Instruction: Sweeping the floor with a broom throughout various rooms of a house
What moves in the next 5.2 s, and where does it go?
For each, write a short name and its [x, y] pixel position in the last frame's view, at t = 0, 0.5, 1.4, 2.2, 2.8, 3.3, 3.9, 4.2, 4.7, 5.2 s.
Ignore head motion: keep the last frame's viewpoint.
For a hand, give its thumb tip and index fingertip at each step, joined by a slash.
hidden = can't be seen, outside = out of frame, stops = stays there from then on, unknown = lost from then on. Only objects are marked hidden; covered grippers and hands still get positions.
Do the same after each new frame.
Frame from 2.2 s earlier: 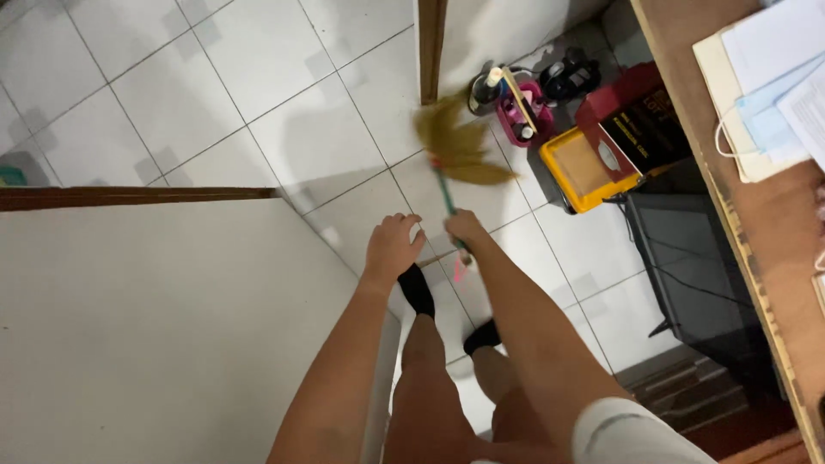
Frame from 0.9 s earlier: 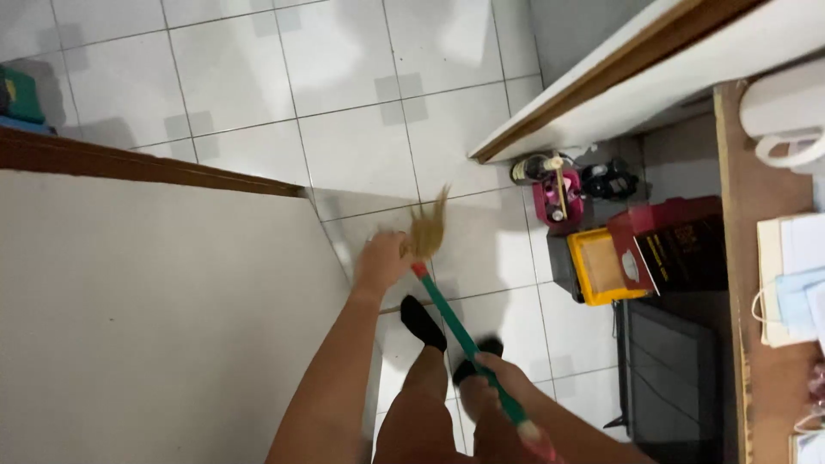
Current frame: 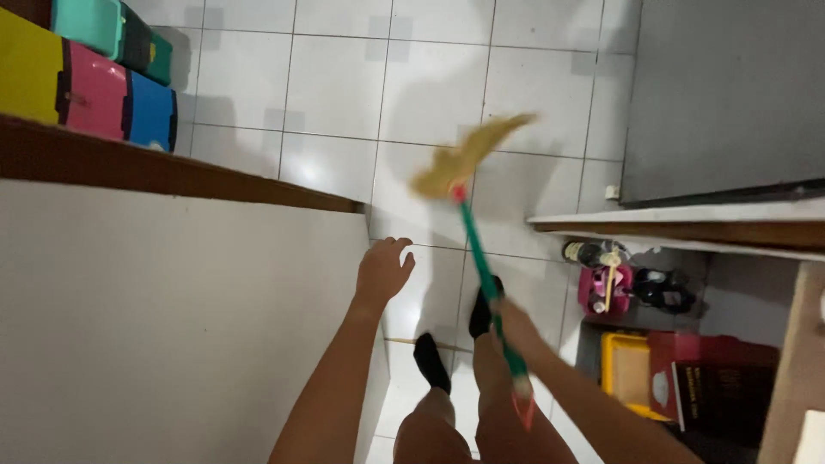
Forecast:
grass broom with green handle: [460, 195] [448, 216] [429, 148] [424, 179] [401, 68] [484, 32] [365, 103] outside [397, 54] outside
left hand: [409, 255]/[410, 246] [412, 234]/[412, 225] [410, 161]/[408, 148] [405, 112]/[403, 103] [404, 72]/[397, 70] [412, 59]/[409, 58] [427, 28]/[426, 26] [413, 31]/[415, 27] outside outside
right hand: [486, 303]/[485, 302] [495, 247]/[496, 244] [470, 192]/[473, 195] [466, 203]/[463, 202] [485, 124]/[492, 125] [523, 78]/[528, 88] [445, 154]/[439, 147] [488, 47]/[489, 58] [451, 91]/[452, 100] outside

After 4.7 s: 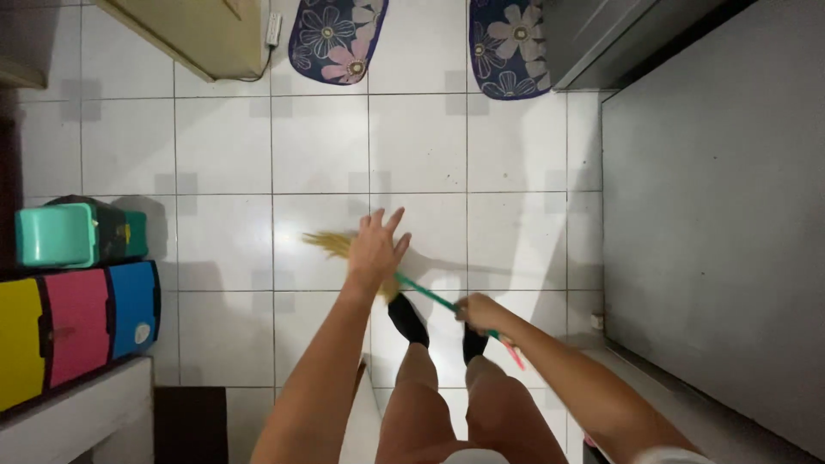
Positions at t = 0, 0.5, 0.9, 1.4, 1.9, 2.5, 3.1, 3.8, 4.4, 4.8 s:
grass broom with green handle: [397, 276] [452, 172] [584, 148] [571, 182] [602, 157] [619, 215] [543, 222] [543, 300] [565, 230] [463, 203]
left hand: [408, 236]/[402, 211] [403, 226]/[403, 204] [499, 205]/[501, 185] [550, 196]/[552, 179] [517, 189]/[518, 178] [532, 207]/[536, 197] [544, 237]/[553, 223] [529, 253]/[539, 240] [443, 156]/[445, 147] [391, 140]/[393, 133]
right hand: [455, 319]/[455, 317] [496, 262]/[496, 250] [575, 267]/[576, 256] [564, 243]/[559, 248] [582, 222]/[580, 223] [577, 307]/[584, 302] [507, 300]/[513, 293] [490, 326]/[495, 324] [521, 328]/[529, 316] [441, 254]/[443, 254]

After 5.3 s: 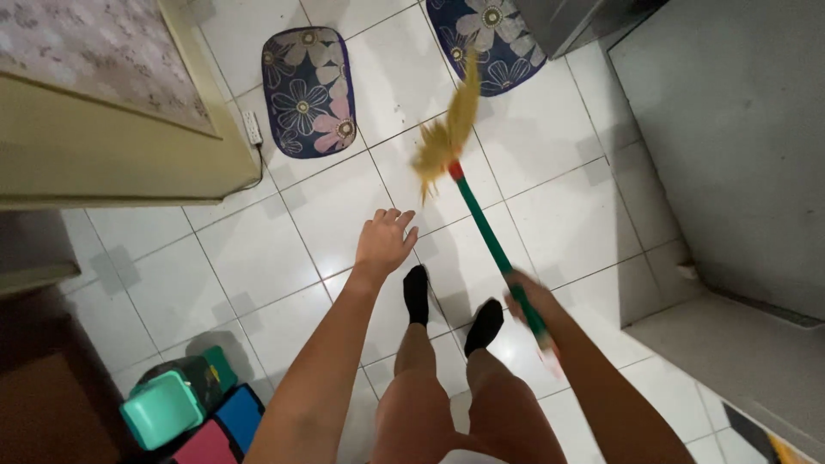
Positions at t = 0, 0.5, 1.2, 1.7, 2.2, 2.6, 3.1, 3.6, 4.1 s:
grass broom with green handle: [456, 170] [443, 221] [376, 138] [392, 160] [364, 87] [324, 154] [334, 7] [348, 86] outside
left hand: [415, 230]/[412, 216] [402, 227]/[399, 213] [341, 157]/[336, 137] [332, 153]/[327, 134] [330, 115]/[322, 100] [319, 77]/[307, 62] [312, 47]/[307, 39] [286, 21]/[283, 13] outside
right hand: [510, 279]/[507, 291] [448, 255]/[456, 253] [425, 228]/[428, 236] [416, 133]/[405, 148] [418, 172]/[420, 181] [417, 162]/[413, 156] [387, 47]/[394, 49] [415, 78]/[415, 84] [349, 4]/[353, 3]

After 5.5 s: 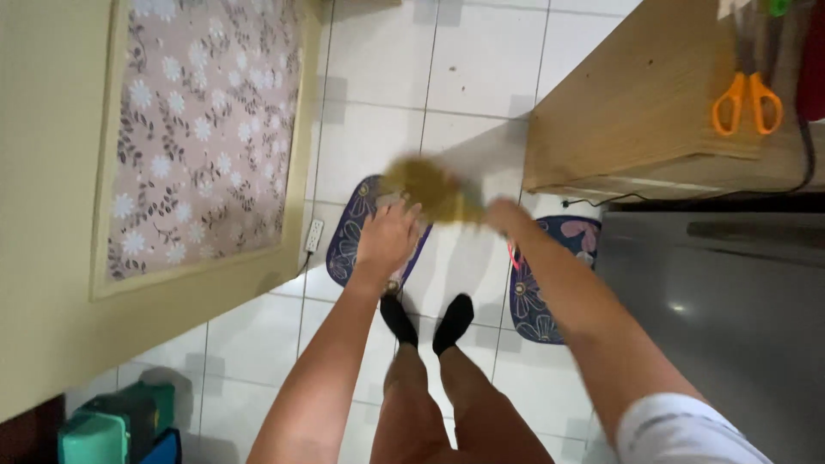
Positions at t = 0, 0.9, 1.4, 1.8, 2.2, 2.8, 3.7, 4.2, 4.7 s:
grass broom with green handle: [462, 204] [455, 152] [390, 151] [319, 226] [279, 300] [292, 314] [340, 298] [352, 297] [376, 331]
navy floral floor mat: [371, 236] [371, 236] [371, 236] [371, 236] [371, 236] [371, 236] [395, 218] [407, 214] [432, 280]
left hand: [416, 223]/[416, 213] [397, 216]/[395, 210] [387, 218]/[390, 195] [352, 251]/[364, 240] [307, 295]/[306, 297] [296, 312]/[290, 301] [338, 273]/[337, 283] [367, 286]/[361, 281] [389, 335]/[382, 325]
right hand: [491, 227]/[497, 229] [485, 201]/[492, 207] [456, 231]/[457, 219] [362, 247]/[367, 249] [385, 261]/[391, 256] [382, 279]/[378, 269] [400, 266]/[401, 265] [402, 259]/[409, 252] [424, 285]/[426, 281]

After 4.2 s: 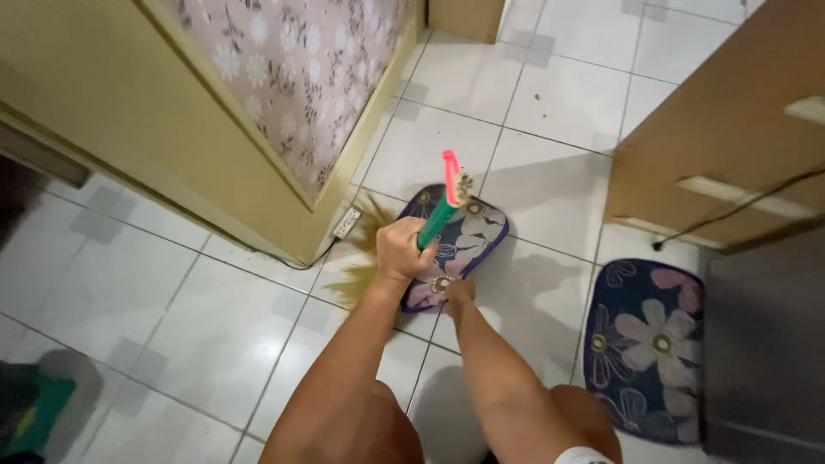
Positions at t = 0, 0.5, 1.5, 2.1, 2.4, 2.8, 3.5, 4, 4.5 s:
grass broom with green handle: [410, 251] [471, 253] outside outside outside outside [449, 279] [419, 250] [423, 211]
navy floral floor mat: [454, 246] [481, 314] outside outside outside outside outside outside hidden
left hand: [437, 237]/[430, 230] [493, 261]/[482, 246] outside outside outside outside [438, 298]/[429, 289] [428, 155]/[415, 142] [426, 86]/[415, 83]
right hand: [443, 288]/[452, 283] [490, 291]/[490, 290] outside outside outside outside [469, 344]/[479, 367] [444, 279]/[464, 290] [456, 237]/[463, 244]

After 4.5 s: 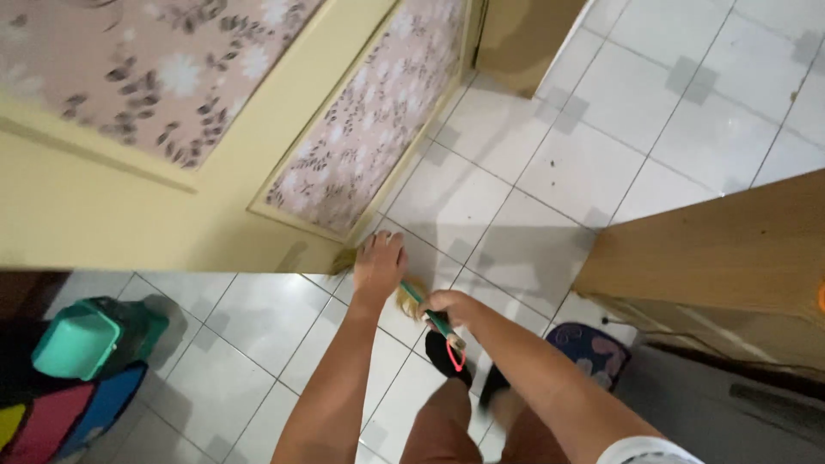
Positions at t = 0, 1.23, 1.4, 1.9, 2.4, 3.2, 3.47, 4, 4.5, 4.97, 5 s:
grass broom with green handle: [401, 284] [418, 216] [464, 198] [577, 140] [541, 192] [489, 172] [527, 179] [582, 108] [655, 108] [646, 77] [642, 77]
left hand: [402, 248]/[398, 238] [472, 176]/[471, 170] [477, 177]/[475, 170] [531, 144]/[533, 138] [578, 109]/[579, 105] [627, 47]/[629, 40] [631, 48]/[629, 41] [658, 40]/[650, 37] [689, 47]/[685, 45] [750, 8]/[745, 7] [753, 6]/[749, 5]
right hand: [418, 309]/[422, 313] [458, 258]/[451, 253] [487, 236]/[483, 230] [586, 207]/[583, 202] [548, 237]/[548, 243] [508, 236]/[508, 229] [536, 218]/[535, 219] [583, 177]/[583, 173] [631, 141]/[629, 149] stops

